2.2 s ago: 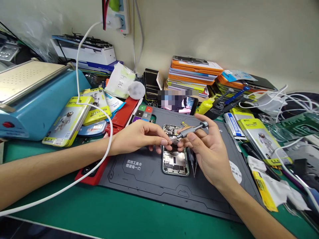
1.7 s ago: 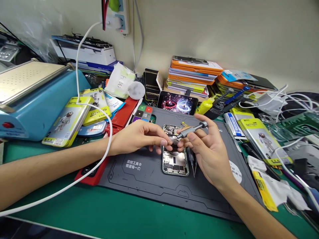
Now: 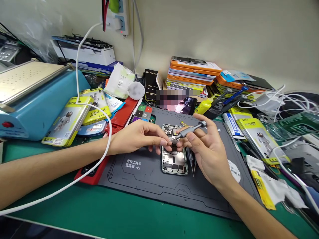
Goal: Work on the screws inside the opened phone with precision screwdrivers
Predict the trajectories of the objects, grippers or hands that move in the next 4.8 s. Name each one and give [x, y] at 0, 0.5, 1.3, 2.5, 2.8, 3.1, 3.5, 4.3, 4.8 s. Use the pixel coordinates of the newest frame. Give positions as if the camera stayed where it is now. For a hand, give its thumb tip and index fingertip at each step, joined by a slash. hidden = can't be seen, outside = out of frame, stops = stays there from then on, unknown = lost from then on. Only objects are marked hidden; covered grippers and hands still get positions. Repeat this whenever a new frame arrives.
gray precision screwdriver: [188, 131] [187, 131] [188, 131] [192, 119] [192, 119] [187, 120] [185, 122] stops
left hand: [169, 143]/[169, 145] [169, 143]/[170, 146] [168, 142]/[169, 145] [166, 140]/[162, 148] [167, 140]/[162, 149] [167, 141]/[162, 149] [167, 141]/[162, 150] [168, 138]/[160, 151] [166, 139]/[153, 149]
right hand: [188, 131]/[194, 115] [188, 131]/[194, 114] [189, 131]/[194, 114] [188, 124]/[197, 105] [188, 125]/[197, 105] [186, 126]/[192, 105] [191, 126]/[192, 104] [193, 127]/[193, 105] [190, 130]/[194, 106]

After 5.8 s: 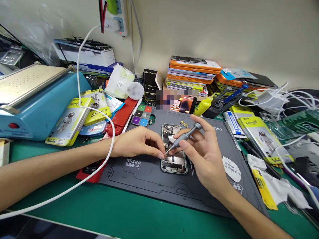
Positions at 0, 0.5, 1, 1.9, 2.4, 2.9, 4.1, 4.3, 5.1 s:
gray precision screwdriver: [183, 137] [182, 141] [183, 139] [188, 137] [186, 135] [185, 135] [177, 142] [174, 143] [178, 153]
left hand: [165, 160]/[165, 157] [163, 162]/[164, 160] [165, 159]/[165, 158] [164, 152]/[166, 151] [165, 152]/[167, 150] [165, 153]/[166, 151] [165, 137]/[164, 140] [164, 137]/[164, 141] [163, 131]/[162, 133]
right hand: [182, 140]/[192, 117] [183, 142]/[189, 120] [183, 143]/[190, 120] [187, 141]/[199, 119] [187, 138]/[197, 119] [186, 137]/[193, 118] [174, 150]/[181, 127] [174, 151]/[178, 128] [178, 150]/[171, 130]

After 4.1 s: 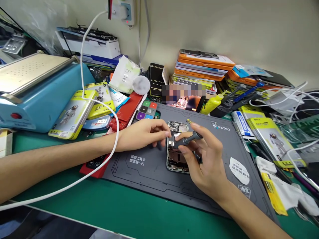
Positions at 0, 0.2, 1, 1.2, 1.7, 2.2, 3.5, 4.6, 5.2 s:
gray precision screwdriver: [186, 141] [183, 141] [188, 152] [190, 148] [186, 148] [187, 146] [181, 146] [183, 145] [210, 131]
left hand: [172, 135]/[170, 138] [172, 135]/[170, 139] [171, 128]/[169, 130] [174, 119]/[177, 114] [180, 89]/[183, 76] [169, 118]/[165, 121] [169, 135]/[163, 138] [168, 140]/[164, 142] [171, 177]/[172, 159]
right hand: [182, 149]/[193, 124] [181, 150]/[190, 125] [187, 149]/[184, 127] [187, 149]/[185, 126] [183, 154]/[182, 129] [183, 153]/[184, 129] [180, 153]/[181, 134] [181, 152]/[184, 130] [210, 132]/[224, 110]

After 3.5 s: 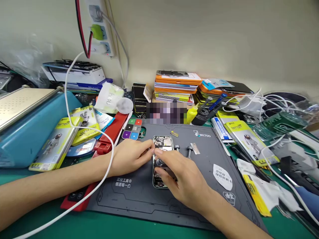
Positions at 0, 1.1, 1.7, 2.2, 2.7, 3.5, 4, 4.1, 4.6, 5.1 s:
gray precision screwdriver: [159, 161] [161, 160] [183, 143] [182, 143] [181, 143] [180, 145] [175, 146] [173, 147] [169, 150] [166, 152]
opened smartphone: [163, 162] [163, 162] [163, 162] [163, 162] [165, 162] [159, 150] [160, 150] [159, 149] [156, 148] [156, 148]
left hand: [152, 150]/[149, 153] [152, 155]/[149, 157] [157, 194]/[158, 174] [157, 193]/[159, 171] [158, 191]/[158, 171] [151, 170]/[153, 157] [156, 178]/[150, 156] [157, 178]/[147, 159] [158, 174]/[144, 162] [150, 141]/[139, 148]
right hand: [161, 168]/[156, 151] [162, 167]/[157, 147] [183, 144]/[192, 123] [183, 144]/[192, 123] [182, 145]/[191, 123] [179, 147]/[188, 124] [170, 153]/[179, 127] [169, 155]/[177, 128] [167, 157]/[173, 131] [165, 160]/[170, 135]

